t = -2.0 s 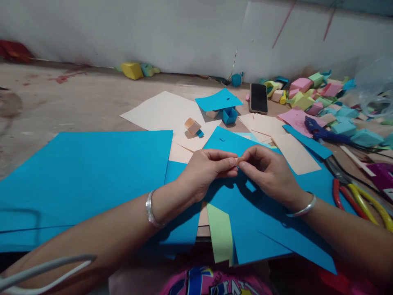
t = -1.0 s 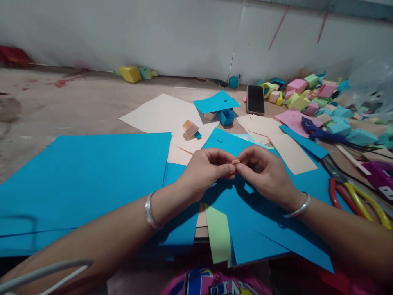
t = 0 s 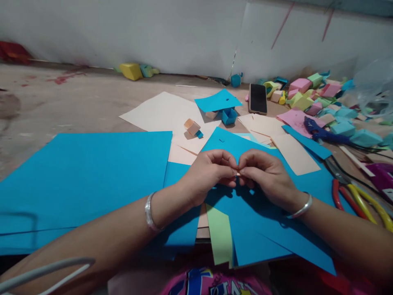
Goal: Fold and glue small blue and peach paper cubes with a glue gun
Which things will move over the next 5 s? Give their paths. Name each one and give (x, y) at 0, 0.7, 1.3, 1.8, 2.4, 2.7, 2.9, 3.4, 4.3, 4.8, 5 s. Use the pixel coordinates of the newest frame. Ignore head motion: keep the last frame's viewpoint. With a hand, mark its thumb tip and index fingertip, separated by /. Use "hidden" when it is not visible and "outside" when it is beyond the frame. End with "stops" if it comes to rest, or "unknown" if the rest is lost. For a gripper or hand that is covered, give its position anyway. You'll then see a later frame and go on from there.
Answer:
peach accordion-folded paper strip: (238, 173) (235, 165) (245, 171) (245, 167) (253, 170) (245, 160) (240, 160) (235, 157) hidden (214, 116) (207, 116)
left hand: (240, 175)/(238, 167) (240, 168)/(236, 163) (255, 174)/(246, 176) (254, 171)/(242, 173) (263, 176)/(250, 176) (254, 175)/(247, 155) (243, 166)/(244, 159) (235, 160)/(238, 152) (237, 189)/(237, 188) stops
right hand: (241, 170)/(241, 170) (238, 167)/(240, 171) (245, 170)/(247, 178) (242, 167)/(245, 174) (251, 169)/(251, 177) (245, 158)/(246, 169) (243, 157)/(241, 167) (245, 157)/(241, 155) unknown

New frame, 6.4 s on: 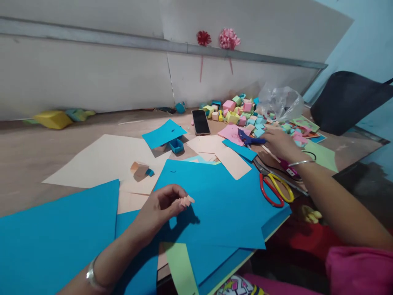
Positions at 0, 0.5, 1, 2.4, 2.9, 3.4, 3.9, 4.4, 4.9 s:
peach accordion-folded paper strip: (186, 202) (185, 195) (187, 192) (183, 194) (183, 201) (184, 202) (184, 203) (183, 205) (184, 207)
blue glue gun: (250, 139) (251, 139) (251, 147) (240, 218) (237, 218) (234, 218) (236, 221) (235, 222) (235, 224)
pink paper square: (233, 134) (233, 134) (226, 143) (208, 204) stops
left hand: (191, 199)/(187, 201) (187, 198)/(180, 200) (184, 193)/(184, 195) (185, 195)/(190, 193) (187, 195)/(192, 200) (187, 197)/(192, 202) (188, 198)/(192, 203) (188, 200)/(191, 202) (190, 202)/(192, 202)

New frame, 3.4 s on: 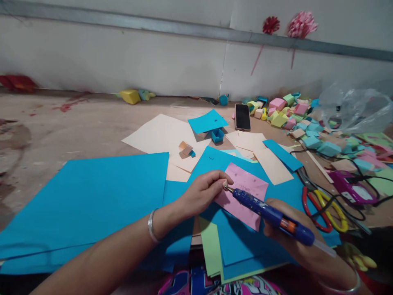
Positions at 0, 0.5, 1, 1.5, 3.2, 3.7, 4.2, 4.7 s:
peach accordion-folded paper strip: (225, 184) (224, 185) (224, 187) (224, 189) (213, 180) (218, 175) (220, 182) (219, 182)
blue glue gun: (273, 216) (274, 219) (272, 220) (272, 222) hidden (302, 194) (279, 187) (260, 180)
left hand: (230, 181)/(231, 187) (230, 182)/(231, 188) (230, 184)/(231, 186) (231, 186)/(231, 187) (218, 187)/(222, 169) (232, 187)/(229, 163) (243, 199)/(228, 163) (237, 189)/(225, 166)
right hand: (264, 225)/(268, 228) (263, 226)/(270, 231) (263, 227)/(271, 232) (262, 229)/(271, 235) unknown

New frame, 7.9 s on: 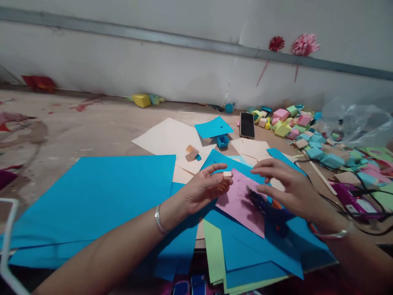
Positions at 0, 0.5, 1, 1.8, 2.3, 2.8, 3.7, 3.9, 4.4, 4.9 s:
peach accordion-folded paper strip: (227, 175) (216, 170) (225, 171) (214, 158) (207, 151) (210, 149) (206, 150) stops
small peach paper cube: (192, 152) (192, 152) (192, 152) (208, 157) (205, 158) (206, 157) (210, 160) stops
left hand: (227, 177)/(226, 167) (215, 160)/(213, 156) (195, 159)/(187, 150) (203, 161)/(203, 155) (203, 161)/(204, 155) (210, 165)/(205, 154) (213, 167)/(207, 154) (209, 168)/(206, 154) (203, 169)/(202, 154) (203, 168)/(202, 156)
right hand: (261, 189)/(251, 178) (225, 167)/(222, 166) (220, 174)/(223, 174) (213, 157)/(213, 158) (213, 151)/(212, 159) (211, 149)/(213, 158) (212, 151)/(209, 150) (212, 150)/(207, 146) (213, 146)/(206, 138) (213, 146)/(207, 137)

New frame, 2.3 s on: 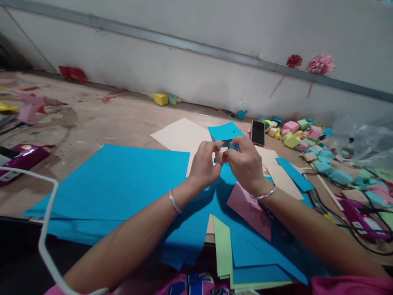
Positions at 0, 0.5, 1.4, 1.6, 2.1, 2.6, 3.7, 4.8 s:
peach accordion-folded paper strip: (223, 151) (226, 149) (222, 150) (223, 150) (223, 150) (223, 151) (233, 166) hidden
small peach paper cube: (220, 157) (221, 157) (224, 160) (224, 162) (223, 161) (223, 162) (224, 166) (222, 165)
left hand: (218, 160)/(221, 154) (225, 164)/(221, 153) (228, 166)/(223, 154) (225, 167)/(223, 153) (219, 167)/(219, 153) (219, 166)/(219, 155) (227, 165)/(228, 145) (230, 162)/(228, 152)
right hand: (230, 151)/(227, 159) (227, 150)/(227, 158) (228, 152)/(224, 151) (228, 150)/(224, 146) (230, 146)/(224, 139) (231, 146)/(225, 138) (239, 169)/(235, 169) (238, 170)/(235, 178)

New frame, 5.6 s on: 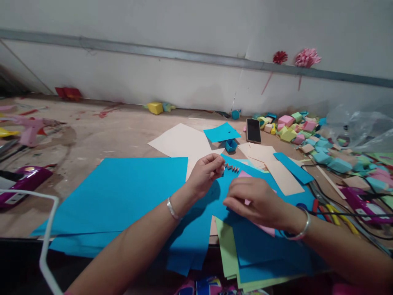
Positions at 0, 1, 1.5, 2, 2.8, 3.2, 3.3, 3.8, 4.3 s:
left hand: (227, 159)/(223, 165) (237, 166)/(230, 181) (236, 166)/(230, 183) (232, 163)/(220, 179) (219, 161)/(209, 175) (218, 162)/(208, 175) (218, 162)/(208, 175) (219, 161)/(209, 174) (219, 164)/(221, 169)
right hand: (229, 193)/(230, 203) (231, 176)/(231, 186) (228, 177)/(231, 191) (210, 189)/(219, 207) (219, 183)/(217, 189) (220, 183)/(220, 193) (220, 184)/(221, 193) (221, 184)/(219, 192) (266, 212)/(253, 220)

